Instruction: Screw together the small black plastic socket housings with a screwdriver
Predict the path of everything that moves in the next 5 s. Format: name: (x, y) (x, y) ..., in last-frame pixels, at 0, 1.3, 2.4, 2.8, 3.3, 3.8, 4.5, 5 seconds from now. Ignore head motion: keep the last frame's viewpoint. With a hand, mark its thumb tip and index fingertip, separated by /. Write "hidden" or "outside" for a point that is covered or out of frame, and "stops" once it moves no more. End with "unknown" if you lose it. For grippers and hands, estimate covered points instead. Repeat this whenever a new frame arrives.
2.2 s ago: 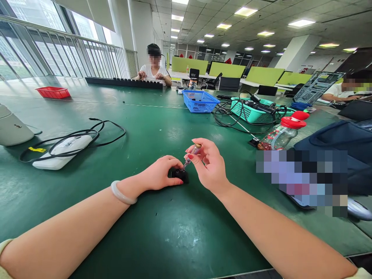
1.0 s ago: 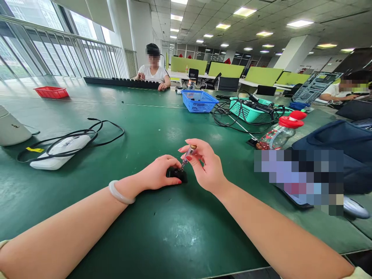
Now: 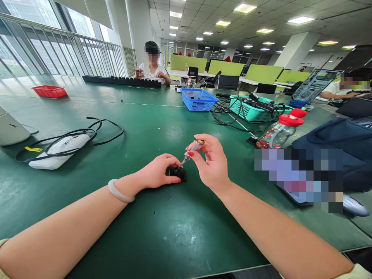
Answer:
clear-handled screwdriver: (192, 151) (189, 157) (200, 156) (202, 149) (197, 153) (194, 150) (190, 153) (190, 153)
black plastic socket housing: (176, 173) (176, 173) (176, 173) (176, 174) (176, 173) (173, 167) stops
left hand: (181, 181)/(180, 171) (181, 180)/(180, 171) (180, 180)/(181, 170) (181, 180)/(182, 171) (180, 183)/(183, 169) (179, 174)/(180, 163) (174, 170)/(180, 158) (173, 169)/(180, 159)
right hand: (190, 152)/(192, 140) (181, 158)/(188, 150) (196, 154)/(204, 144) (200, 149)/(205, 141) (195, 152)/(197, 142) (188, 151)/(192, 141) (192, 151)/(187, 140) (190, 154)/(184, 138)

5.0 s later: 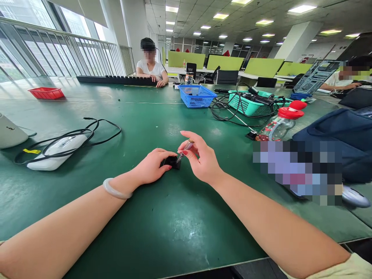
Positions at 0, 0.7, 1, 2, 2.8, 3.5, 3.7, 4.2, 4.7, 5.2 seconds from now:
left hand: (171, 166)/(177, 157) (169, 166)/(177, 157) (169, 166)/(178, 157) (174, 171)/(176, 153) (176, 179)/(180, 156) (177, 175)/(178, 153) (176, 177)/(176, 152) (176, 175)/(176, 156) (172, 170)/(175, 163) (174, 172)/(175, 162)
right hand: (185, 151)/(179, 135) (193, 145)/(191, 131) (188, 149)/(183, 136) (186, 147)/(184, 134) (190, 153)/(189, 140) (187, 150)/(185, 136) (185, 152)/(183, 139) (189, 149)/(185, 136) (177, 159)/(176, 149) (183, 157)/(181, 149)

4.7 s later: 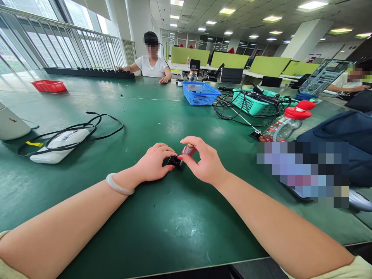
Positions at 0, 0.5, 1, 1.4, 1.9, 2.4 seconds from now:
clear-handled screwdriver: (186, 153) (190, 153) (199, 144) (224, 133) (206, 144) (199, 147)
black plastic socket housing: (172, 161) (174, 162) (175, 159) (164, 152) (170, 156) (177, 171)
small black socket insert with metal pins: hidden hidden hidden (208, 158) (191, 167) (184, 171)
left hand: (174, 167)/(178, 160) (176, 169)/(177, 159) (175, 162)/(178, 154) (168, 150)/(167, 146) (176, 158)/(176, 149) (186, 179)/(187, 170)
right hand: (181, 156)/(180, 145) (187, 154)/(186, 146) (198, 141)/(204, 132) (218, 131)/(218, 124) (204, 137)/(205, 129) (195, 143)/(198, 134)

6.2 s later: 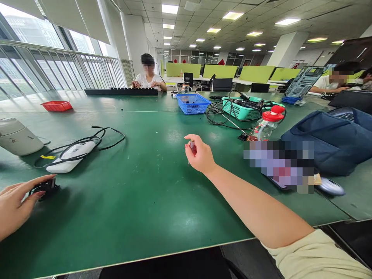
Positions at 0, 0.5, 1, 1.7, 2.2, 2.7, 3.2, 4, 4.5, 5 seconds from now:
right hand: (188, 146)/(184, 139) (188, 146)/(185, 139) (185, 145)/(183, 135) (181, 150)/(178, 140) (185, 148)/(186, 140) (187, 140)/(190, 136) (191, 134)/(195, 133) (191, 136)/(197, 132) (192, 142)/(196, 140) (192, 143)/(195, 142)

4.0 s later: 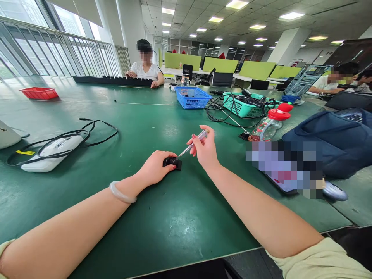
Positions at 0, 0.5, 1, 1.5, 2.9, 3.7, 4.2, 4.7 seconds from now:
clear-handled screwdriver: (194, 143) (190, 149) (189, 152) (195, 142) (191, 144) (182, 151) (182, 151) (185, 153)
small black socket insert with metal pins: hidden hidden (177, 168) (180, 175) stops
right hand: (193, 134)/(198, 129) (192, 139)/(197, 138) (192, 141)/(195, 140) (194, 135)/(198, 126) (186, 144)/(190, 134) (179, 154)/(176, 141) (175, 156)/(174, 144) (181, 154)/(177, 143)

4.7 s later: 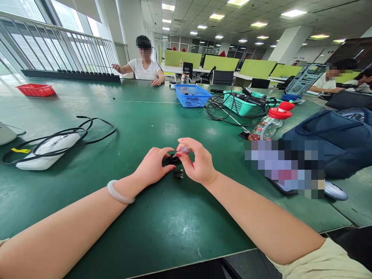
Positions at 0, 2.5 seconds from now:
clear-handled screwdriver: (183, 151) (191, 140)
right hand: (179, 153)/(175, 141) (191, 138)/(192, 128)

